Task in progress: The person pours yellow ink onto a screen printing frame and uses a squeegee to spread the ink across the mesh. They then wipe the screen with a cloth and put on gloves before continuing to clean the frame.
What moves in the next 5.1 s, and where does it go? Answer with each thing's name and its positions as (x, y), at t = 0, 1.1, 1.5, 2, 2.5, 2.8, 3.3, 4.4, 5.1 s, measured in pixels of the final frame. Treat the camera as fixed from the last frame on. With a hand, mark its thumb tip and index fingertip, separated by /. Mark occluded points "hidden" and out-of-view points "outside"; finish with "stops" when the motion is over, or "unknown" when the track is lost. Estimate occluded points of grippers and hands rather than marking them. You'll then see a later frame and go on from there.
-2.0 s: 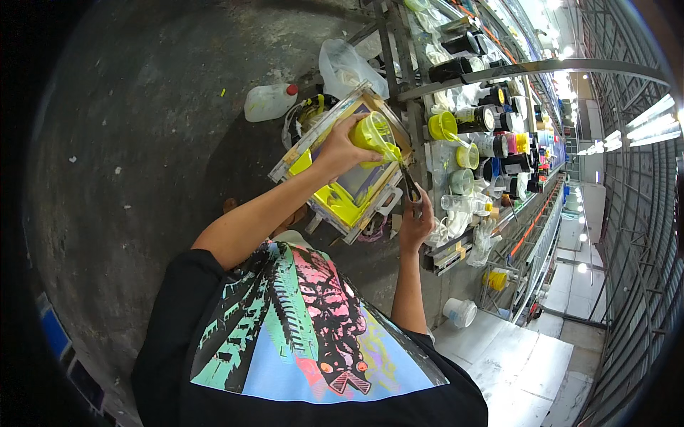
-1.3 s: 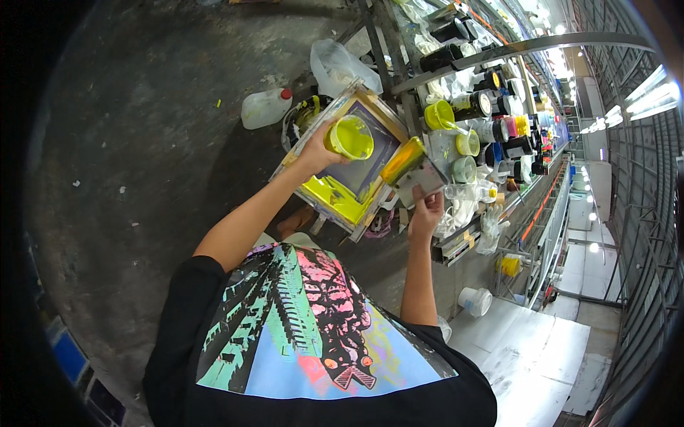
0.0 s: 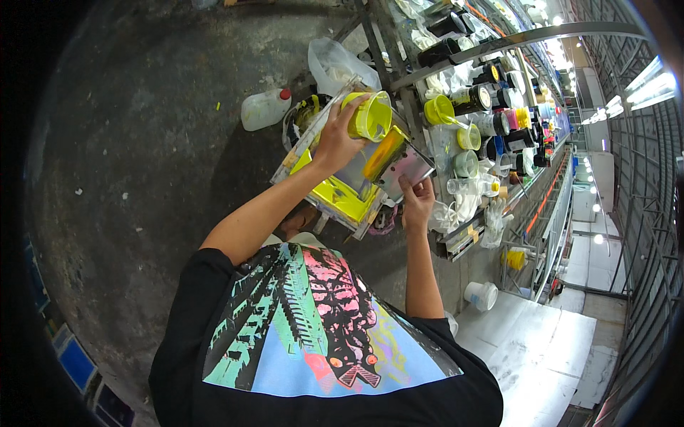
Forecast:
clear plastic cup of yellow ink: (368, 116) (360, 127) (361, 115) (283, 103) (225, 145) (233, 148) (262, 140) (287, 183) (363, 177)
metal-handled squeegee: (399, 165) (393, 163) (393, 169) (341, 157) (329, 155) (322, 163) (342, 182) (331, 185) (416, 175)
left hand: (370, 137)/(369, 96) (365, 152)/(350, 110) (366, 141)/(349, 100) (292, 126)/(264, 93) (240, 168)/(210, 140) (246, 171)/(218, 145) (268, 165)/(250, 132) (291, 205)/(272, 172) (359, 198)/(358, 160)
right hand: (403, 180)/(410, 170) (403, 165)/(399, 158) (403, 171)/(398, 163) (353, 165)/(350, 155) (333, 163)/(327, 151) (327, 173)/(318, 164) (350, 190)/(339, 188) (335, 179)/(331, 172) (425, 190)/(437, 176)

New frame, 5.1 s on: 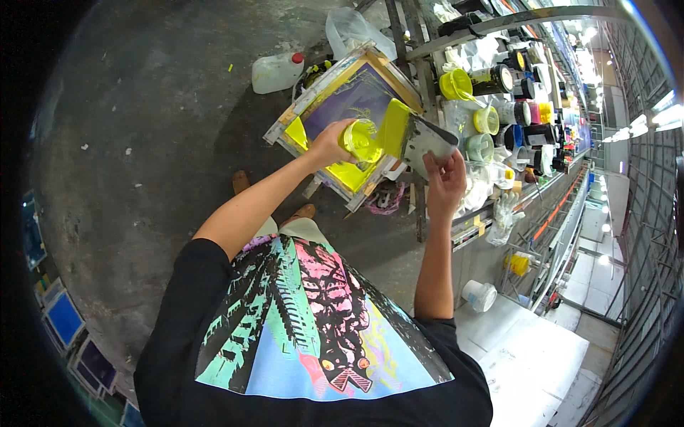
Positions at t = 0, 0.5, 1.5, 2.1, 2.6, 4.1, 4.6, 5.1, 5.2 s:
clear plastic cup of yellow ink: (361, 141) (380, 116) (358, 91) (351, 116) (359, 110) (360, 122) (364, 89) (371, 72) (367, 77)
metal-handled squeegee: (418, 139) (427, 134) (411, 129) (420, 131) (422, 130) (421, 113) (403, 130) (403, 145) (412, 136)
left hand: (354, 163)/(357, 121) (391, 135)/(380, 96) (371, 114)/(347, 70) (351, 138)/(342, 97) (358, 133)/(352, 91) (359, 146)/(343, 103) (370, 117)/(350, 72) (373, 102)/(355, 55) (371, 106)/(350, 59)
right hand: (426, 158)/(442, 144) (423, 164)/(448, 155) (419, 158)/(427, 140) (428, 148)/(438, 139) (431, 145)/(441, 136) (434, 119)/(432, 113) (417, 128)/(412, 121) (418, 146)/(415, 137) (424, 147)/(423, 142)

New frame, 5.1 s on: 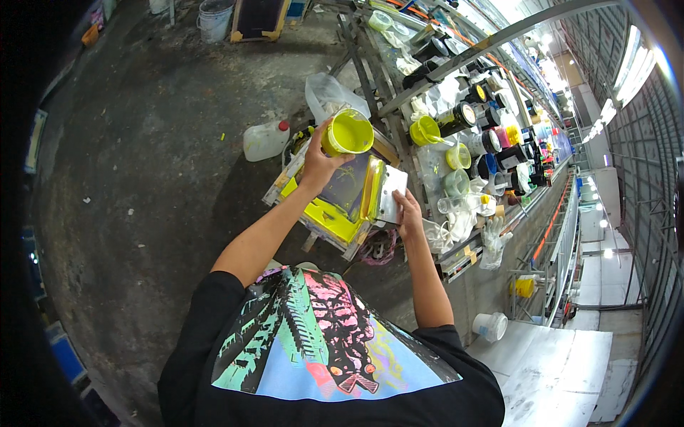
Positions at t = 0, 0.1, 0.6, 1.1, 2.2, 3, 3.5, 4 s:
clear plastic cup of yellow ink: (348, 133) (346, 138) (351, 156) (357, 150) (282, 156) (273, 182) (270, 183) (267, 184)
metal-handled squeegee: (385, 192) (391, 183) (405, 163) (399, 173) (383, 186) (370, 210) (351, 207) (312, 195)
left hand: (353, 158)/(334, 120) (352, 162)/(330, 124) (363, 166)/(339, 144) (365, 162)/(347, 132) (289, 179)/(269, 149) (281, 198)/(260, 181) (277, 199)/(257, 182) (275, 198)/(257, 184)
right hand: (397, 191)/(394, 184) (402, 191)/(401, 187) (402, 180)/(410, 179) (395, 185)/(403, 174) (391, 185)/(391, 188) (363, 213)/(378, 212) (345, 205)/(354, 212) (312, 212)/(319, 200)

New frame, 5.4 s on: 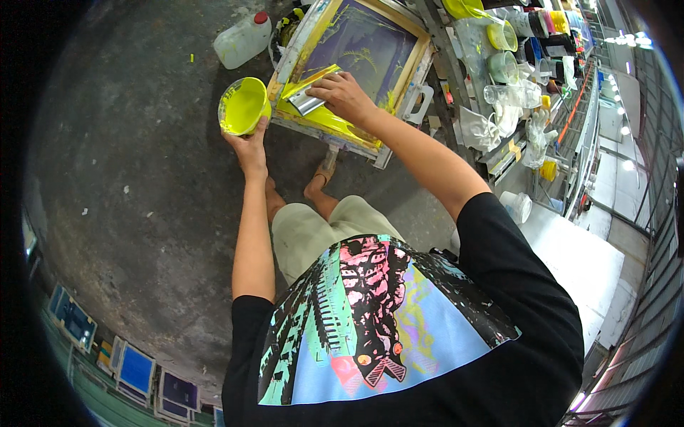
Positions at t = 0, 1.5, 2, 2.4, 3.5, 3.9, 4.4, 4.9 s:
clear plastic cup of yellow ink: (244, 107) (263, 123) (313, 107) (378, 76) (396, 45) (373, 45) (354, 59) (370, 54)
metal-handled squeegee: (310, 91) (328, 105) (371, 78) (456, 76) (466, 82) (455, 83) (477, 77) (474, 76)
left hand: (265, 117)/(231, 113) (281, 143)/(243, 121) (315, 129)/(303, 86) (391, 105)/(364, 60) (421, 72)/(380, 24) (406, 73)/(351, 21) (364, 93)/(325, 43) (386, 89)/(349, 30)
right hand: (324, 98)/(309, 94) (328, 96)/(325, 85) (389, 70)/(383, 59) (464, 111)/(486, 97) (462, 106)/(478, 89) (466, 114)/(474, 97) (486, 101)/(499, 86) (488, 102)/(500, 83)

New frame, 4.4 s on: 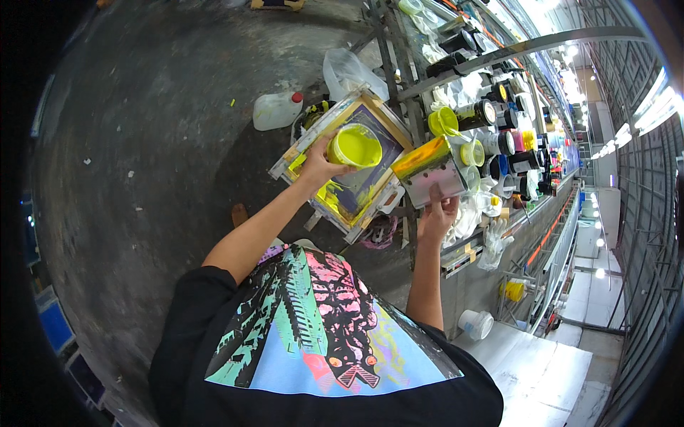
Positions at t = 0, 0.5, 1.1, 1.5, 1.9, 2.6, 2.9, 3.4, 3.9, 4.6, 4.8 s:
clear plastic cup of yellow ink: (355, 147) (365, 145) (376, 133) (392, 118) (376, 143) (381, 135) (380, 134) (360, 127) (334, 135) (359, 133) (358, 124)
metal-handled squeegee: (430, 172) (426, 169) (415, 170) (411, 175) (432, 163) (419, 172) (421, 170) (419, 153) (409, 152) (397, 183) (390, 187)
left hand: (354, 170)/(341, 132) (368, 169)/(358, 127) (380, 159)/(368, 116) (393, 146)/(382, 99) (376, 162)/(361, 130) (387, 153)/(371, 118) (384, 153)/(367, 117) (362, 149)/(342, 113) (331, 159)/(320, 125) (351, 154)/(344, 114) (351, 148)/(343, 107)
right hand: (433, 188)/(445, 179) (432, 186)/(444, 175) (420, 186)/(431, 174) (414, 191)/(424, 182) (426, 179)/(442, 176) (427, 195)/(430, 181) (432, 194)/(435, 179) (423, 175)/(432, 166) (422, 158)/(421, 158) (396, 193)/(377, 189) (394, 196)/(374, 193)

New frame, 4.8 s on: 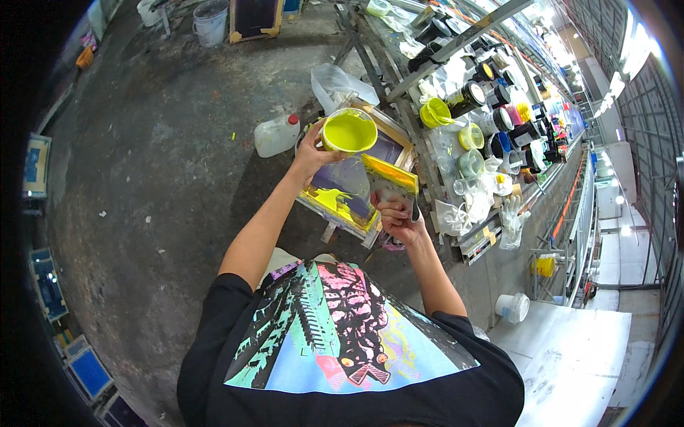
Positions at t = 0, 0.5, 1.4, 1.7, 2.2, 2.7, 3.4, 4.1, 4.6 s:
clear plastic cup of yellow ink: (348, 132) (339, 145) (241, 151) (237, 142) (251, 146) (279, 142) (284, 204) (359, 157) (365, 137)
metal-handled squeegee: (391, 185) (383, 182) (326, 181) (320, 190) (334, 189) (346, 212) (344, 203) (408, 144) (413, 139)
left hand: (347, 156)/(331, 119) (342, 164)/(323, 137) (249, 170)/(228, 153) (245, 162)/(222, 146) (256, 166)/(237, 147) (282, 162)/(265, 140) (290, 223)/(269, 200) (370, 171)/(349, 144) (381, 151)/(355, 123)
right hand: (396, 193)/(377, 193) (396, 185)/(386, 186) (326, 193)/(321, 178) (324, 199)/(314, 189) (342, 192)/(331, 192) (352, 217)/(349, 207) (343, 199)/(346, 196) (410, 162)/(415, 150) (413, 157)/(417, 142)

